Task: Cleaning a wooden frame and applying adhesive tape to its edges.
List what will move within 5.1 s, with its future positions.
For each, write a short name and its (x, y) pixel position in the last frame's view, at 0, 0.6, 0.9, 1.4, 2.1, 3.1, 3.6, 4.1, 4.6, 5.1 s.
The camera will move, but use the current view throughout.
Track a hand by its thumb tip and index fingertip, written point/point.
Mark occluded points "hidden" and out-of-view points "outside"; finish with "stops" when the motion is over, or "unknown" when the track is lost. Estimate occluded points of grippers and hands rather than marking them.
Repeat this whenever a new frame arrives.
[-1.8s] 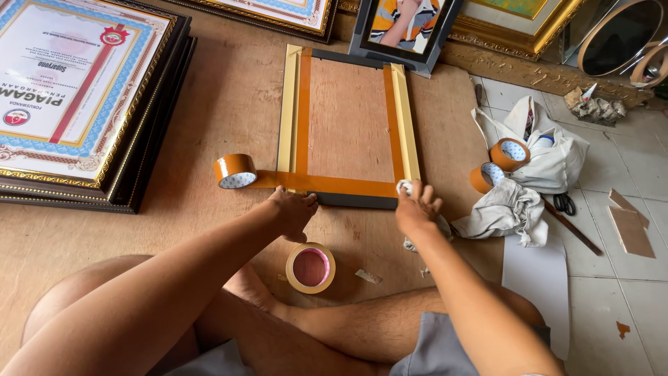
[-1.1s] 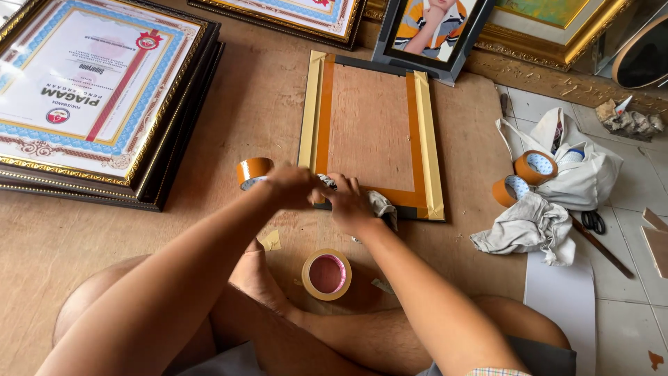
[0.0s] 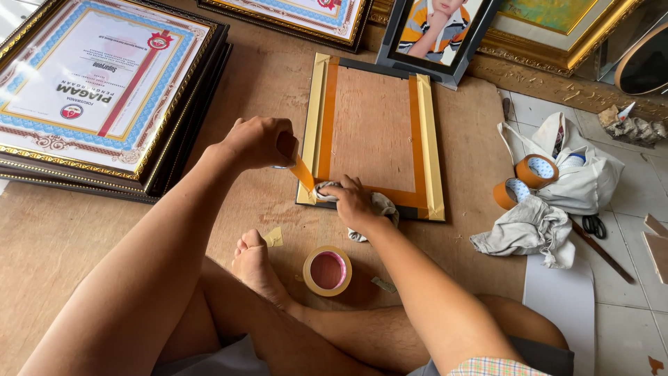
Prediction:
brown tape roll: (282, 149) (282, 149) (275, 155) (289, 159) (317, 174) (307, 161) stops
off-white cloth rag: (378, 209) (380, 209) (414, 221) (436, 236) (448, 234) stops
small metal cutter blade: (384, 285) (384, 285) (384, 285) (384, 285) (385, 275) (333, 181) (331, 190) stops
left hand: (292, 167)/(289, 143) (293, 167)/(287, 145) (296, 153)/(281, 146) (312, 151)/(298, 147) (337, 157)/(325, 163) (319, 145)/(312, 148) (323, 142)/(318, 146) stops
right hand: (343, 198)/(324, 194) (335, 200)/(317, 185) (384, 211)/(372, 198) (429, 206)/(439, 206) (380, 278)/(380, 269) (330, 182)/(334, 174) (330, 186)/(328, 180) stops

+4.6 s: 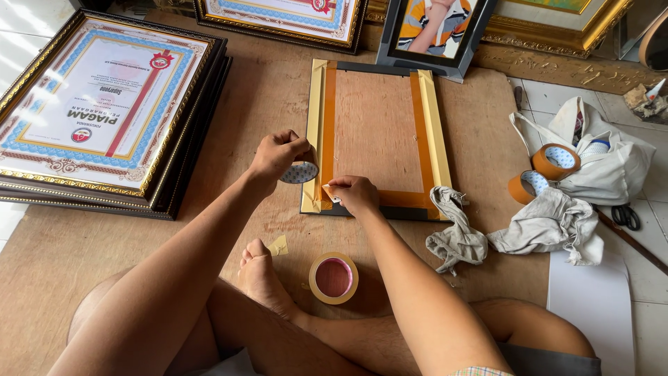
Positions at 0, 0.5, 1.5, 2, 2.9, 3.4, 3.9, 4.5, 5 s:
brown tape roll: (299, 165) (297, 166) (292, 166) (290, 166) (298, 168) (361, 209) (389, 248) (387, 286) (387, 286)
off-white cloth rag: (456, 234) (456, 234) (456, 234) (456, 234) (456, 234) (456, 234) (456, 234) (456, 234) (396, 207)
cream tape roll with pink core: (333, 278) (333, 278) (333, 278) (333, 278) (333, 278) (333, 278) (333, 278) (337, 235) (312, 248)
small metal cutter blade: (332, 193) (332, 193) (332, 202) (333, 202) (360, 242) (389, 254) hidden hidden hidden
left hand: (317, 147)/(312, 150) (315, 147)/(311, 150) (308, 147)/(300, 152) (308, 147)/(299, 152) (324, 139)/(309, 148) (350, 199)/(357, 200) (367, 250)/(365, 241) (326, 227)/(321, 236) (304, 236)/(310, 223)
right hand: (330, 192)/(327, 184) (330, 192)/(327, 184) (328, 197)/(326, 193) (328, 197)/(328, 194) (357, 237)/(353, 231) (391, 202)/(386, 198) (378, 214)/(365, 210) (382, 223)/(380, 223) (388, 223)/(362, 209)

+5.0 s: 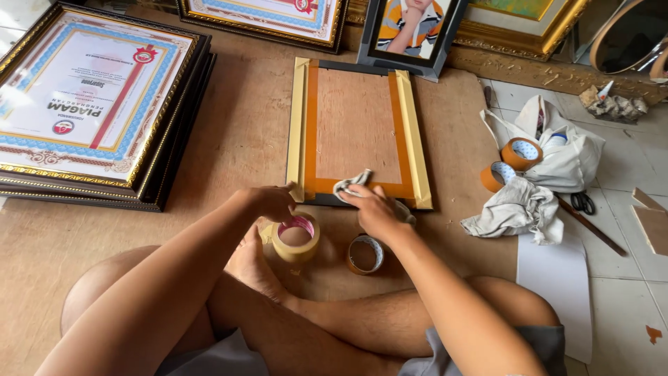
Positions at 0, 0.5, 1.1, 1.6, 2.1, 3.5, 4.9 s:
off-white cloth rag: (374, 195) (357, 191) (388, 220) (386, 229) stops
cream tape roll with pink core: (295, 237) (304, 234) (331, 199) (368, 181) (343, 182) (339, 187) (338, 191)
left hand: (288, 226)/(293, 214) (295, 221)/(297, 216) (324, 187)/(329, 186) (356, 177)/(355, 178) (331, 205)/(332, 192) (331, 206)/(332, 199) (336, 208)/(338, 200)
right hand: (367, 212)/(342, 199) (322, 189)/(301, 177) (354, 214)/(362, 205) (373, 179)/(376, 171) (366, 217)/(366, 224) (359, 199)/(364, 175) (359, 202)/(363, 188)

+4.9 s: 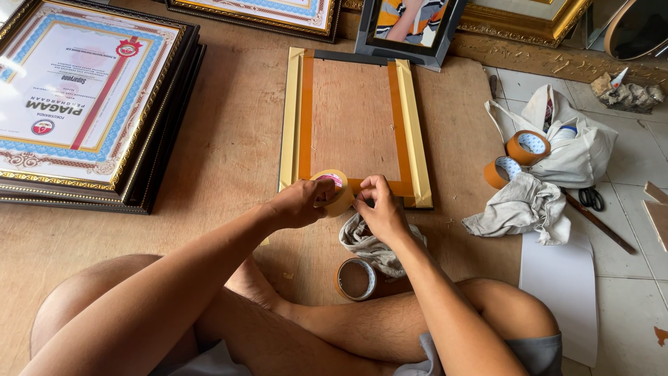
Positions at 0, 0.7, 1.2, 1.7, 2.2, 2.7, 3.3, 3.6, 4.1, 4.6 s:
cream tape roll with pink core: (331, 193) (303, 195) (258, 180) (257, 191) (260, 191) (262, 191) (260, 190) (256, 189) stops
left hand: (329, 211)/(331, 202) (312, 215)/(321, 193) (295, 183)/(270, 168) (288, 194)/(271, 178) (283, 192)/(274, 180) stops
right hand: (355, 202)/(359, 187) (360, 189)/(359, 193) (419, 176)/(421, 179) (419, 192)/(420, 193) (414, 196)/(415, 194) (416, 197)/(416, 194) (416, 206)/(416, 196) (417, 208)/(417, 197) (417, 208)/(417, 196) (370, 216)/(380, 212)

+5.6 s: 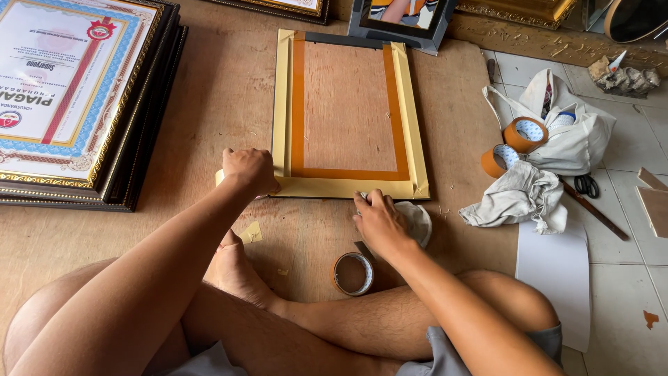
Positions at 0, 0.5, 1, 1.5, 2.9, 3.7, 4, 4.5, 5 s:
off-white cloth rag: (404, 219) (433, 223) (414, 214) (427, 219) (435, 227) (373, 199) (332, 196) (329, 197) (327, 202)
right hand: (357, 221)/(356, 201) (390, 215)/(388, 196) (394, 194)/(388, 180) (397, 204)/(394, 181) (426, 212)/(405, 198) (361, 209)/(341, 192) (308, 208)/(286, 190) (300, 206)/(284, 196) (310, 207)/(298, 210)

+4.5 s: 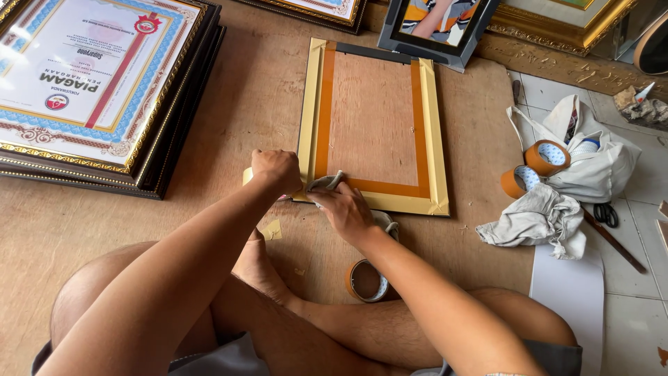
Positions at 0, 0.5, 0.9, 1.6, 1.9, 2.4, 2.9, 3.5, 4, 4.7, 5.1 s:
off-white cloth rag: (350, 200) (347, 205) (348, 199) (441, 232) (445, 217) (352, 199) (419, 212) (458, 236) (430, 209) (346, 192) (429, 216)
right hand: (322, 206)/(308, 195) (331, 208)/(320, 210) (320, 207)/(309, 189) (418, 217)/(423, 201) (426, 216)/(419, 196) (335, 206)/(317, 194) (413, 230)/(395, 215) (450, 232)/(446, 211) (421, 224)/(408, 196) (363, 213)/(329, 202) (394, 224)/(400, 207)

